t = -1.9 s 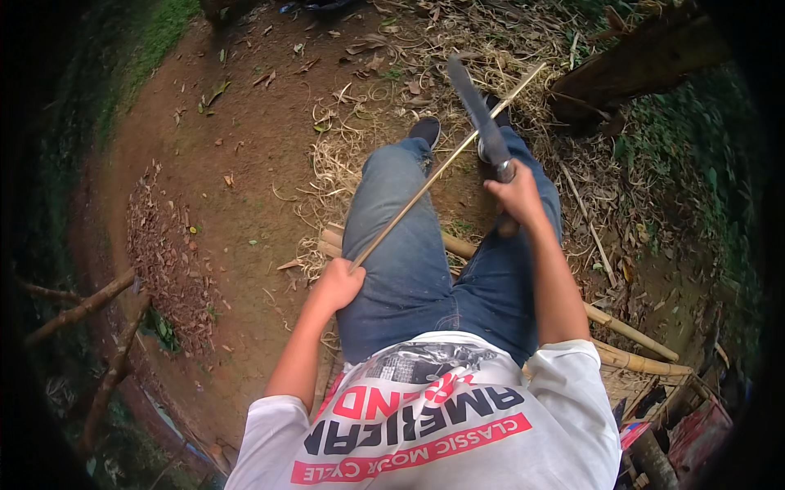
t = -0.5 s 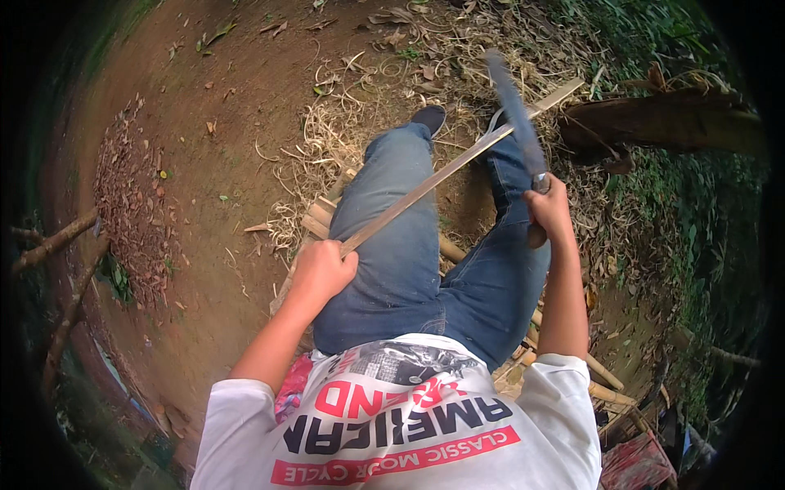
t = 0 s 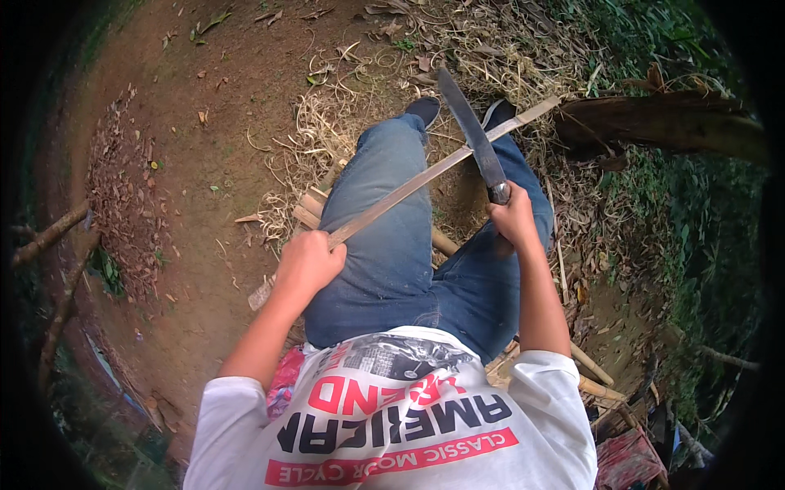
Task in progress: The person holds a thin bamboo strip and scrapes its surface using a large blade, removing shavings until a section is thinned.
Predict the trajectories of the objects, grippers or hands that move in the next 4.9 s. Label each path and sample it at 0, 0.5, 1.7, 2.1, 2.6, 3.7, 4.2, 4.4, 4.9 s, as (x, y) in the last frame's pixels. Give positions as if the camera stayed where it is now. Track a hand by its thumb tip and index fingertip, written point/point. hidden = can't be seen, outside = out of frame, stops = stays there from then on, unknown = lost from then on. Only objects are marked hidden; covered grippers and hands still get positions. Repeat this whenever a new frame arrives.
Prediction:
thin bamboo strip: (439, 168) (442, 162) (438, 169) (440, 159) (438, 162) (390, 203) (383, 208) (392, 206) (411, 193)
large machete knife: (481, 146) (495, 133) (485, 153) (499, 139) (490, 141) (458, 173) (460, 167) stops
left hand: (336, 246)/(321, 250) (341, 243)/(326, 248) (338, 242)/(321, 247) (340, 241)/(326, 247) (344, 240)/(330, 247) (278, 269)/(258, 263) (276, 297)/(248, 283) (290, 300)/(258, 286) (316, 294)/(280, 255)
right hand: (493, 205)/(496, 192) (510, 198)/(511, 185) (501, 215)/(500, 204) (509, 203)/(511, 193) (494, 207)/(494, 195) (459, 243)/(461, 223) (461, 240)/(464, 227) (463, 239)/(465, 225) (467, 240)/(469, 222)

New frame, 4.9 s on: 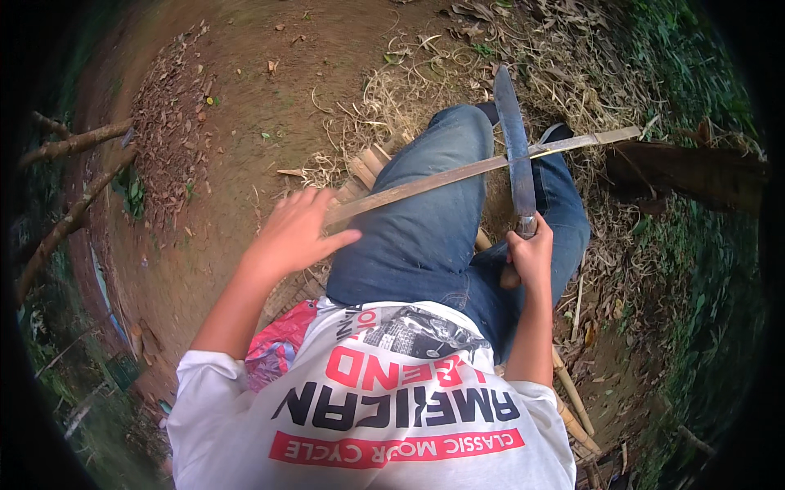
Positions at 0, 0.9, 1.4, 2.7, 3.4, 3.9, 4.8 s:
thin bamboo strip: (472, 169) (465, 92) outside (481, 213) (492, 192) (489, 169) (476, 165)
large machete knife: (519, 162) (622, 181) (627, 167) (673, 243) (634, 186) (417, 213) (496, 155)
left hand: (355, 240)/(328, 195) (382, 161)/(377, 179) (508, 3)/(506, 15) (494, 311)/(507, 290) (340, 238)/(324, 245) (352, 240)/(338, 256) (351, 245)/(346, 243)
right hand: (509, 232)/(514, 216) (564, 219)/(574, 223) (536, 245)/(558, 234) (620, 237)/(621, 229) (590, 227)/(599, 233) (455, 245)/(471, 225) (529, 211)/(534, 206)

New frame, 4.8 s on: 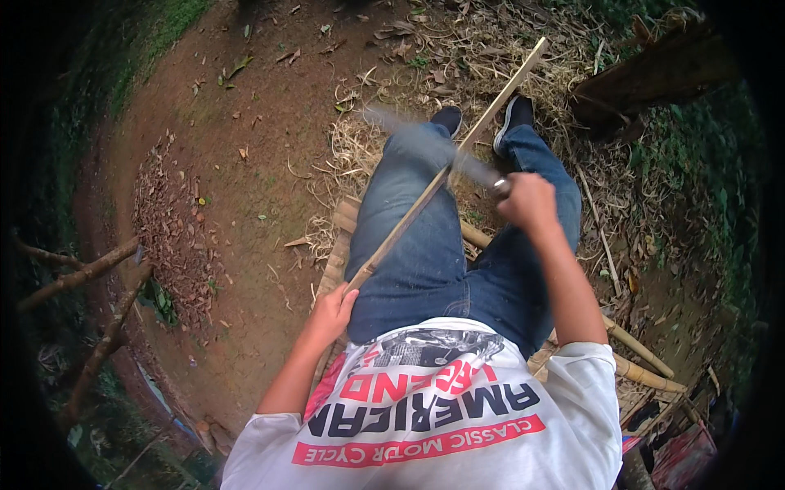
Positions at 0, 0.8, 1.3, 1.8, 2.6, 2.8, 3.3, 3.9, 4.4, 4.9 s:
thin bamboo strip: (442, 176) (456, 169) (460, 169) (456, 168) (476, 141) (473, 144) (465, 138) (480, 175) (482, 189) (474, 172)
large machete knife: (456, 159) (512, 107) (532, 98) (536, 82) (633, 94) (601, 127) (574, 155) (537, 155) (542, 154) (533, 138)
left hand: (357, 291)/(354, 290) (357, 285)/(353, 282) (353, 288)/(346, 286) (350, 291)/(345, 291) (351, 286)/(350, 282) (352, 286)/(353, 279) (345, 275)/(343, 290) (345, 273)/(329, 280) (354, 272)/(335, 274) (353, 270)/(343, 275)
right hand: (509, 197)/(511, 190) (547, 163)/(551, 161) (561, 148)/(563, 144) (567, 142)/(570, 139) (629, 149)/(631, 154) (584, 181)/(587, 191) (534, 209)/(537, 222) (511, 229)/(518, 244) (564, 215)/(570, 213) (541, 210)/(550, 205)

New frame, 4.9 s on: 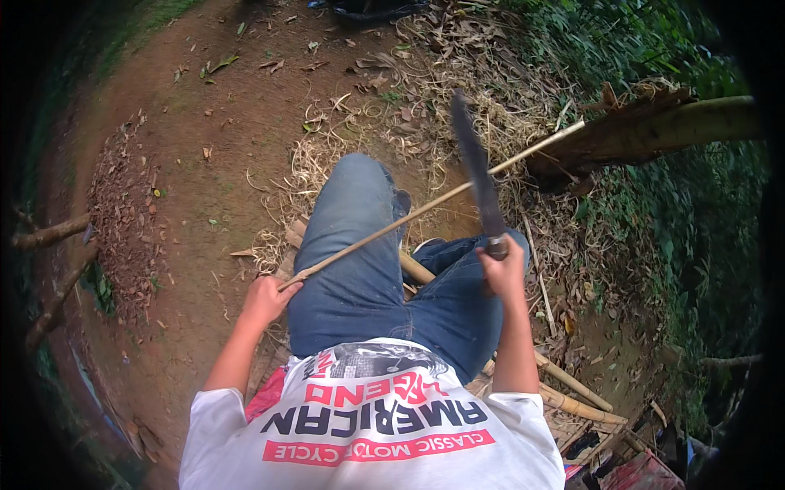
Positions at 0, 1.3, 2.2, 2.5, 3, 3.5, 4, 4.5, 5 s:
thin bamboo strip: (423, 209) (421, 207) (420, 200) (419, 190) (416, 181) (414, 184) (411, 193) (418, 184) (418, 180)
large machete knife: (483, 184) (482, 177) (452, 183) (483, 166) (444, 183) (434, 190) (442, 186) (450, 174) (451, 167)
right hand: (482, 249)/(491, 246) (499, 238)/(504, 230) (467, 250)/(470, 237) (472, 237)/(476, 227) (461, 241)/(466, 230) (456, 250)/(458, 236) (465, 248)/(470, 233) (466, 243)/(467, 228) (462, 237)/(465, 227)

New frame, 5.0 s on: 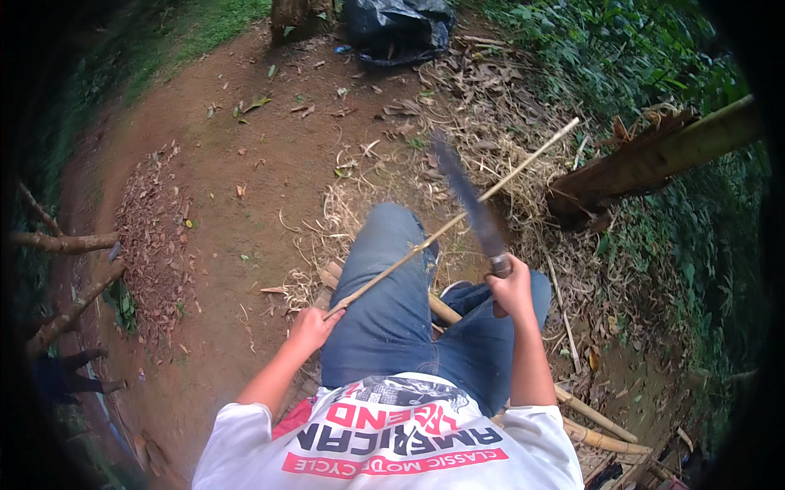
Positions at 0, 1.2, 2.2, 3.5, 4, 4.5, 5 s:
thin bamboo strip: (446, 227) (441, 228) (435, 227) (428, 234) (434, 226) (439, 234) (452, 260)
large machete knife: (477, 214) (421, 257) (418, 259) (442, 234) (420, 247) (456, 252) (497, 254)
right hand: (488, 280)/(490, 271) (456, 303)/(455, 291) (447, 307)/(447, 290) (452, 297)/(455, 285) (438, 307)/(440, 291) (452, 315)/(460, 307) (473, 306)/(484, 307)

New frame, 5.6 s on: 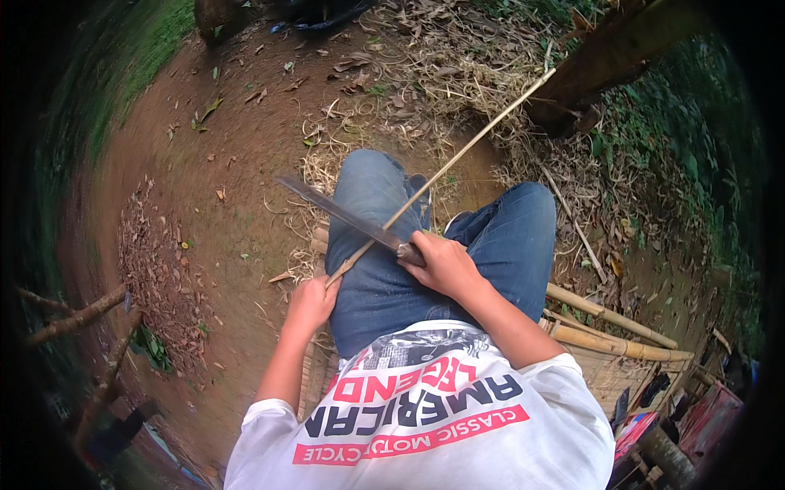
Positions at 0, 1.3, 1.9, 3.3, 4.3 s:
thin bamboo strip: (435, 178) (440, 160) (435, 162) (423, 151) (431, 142)
large machete knife: (365, 228) (423, 158) (386, 207) (381, 236) (423, 149)
left hand: (339, 280)/(330, 289) (342, 275)/(334, 283) (340, 274)/(332, 284) (344, 267)/(331, 287) (340, 260)/(327, 282)
right hand: (407, 263)/(418, 248) (441, 197)/(441, 214) (413, 239)/(419, 246) (434, 250)/(449, 234) (450, 181)/(480, 186)

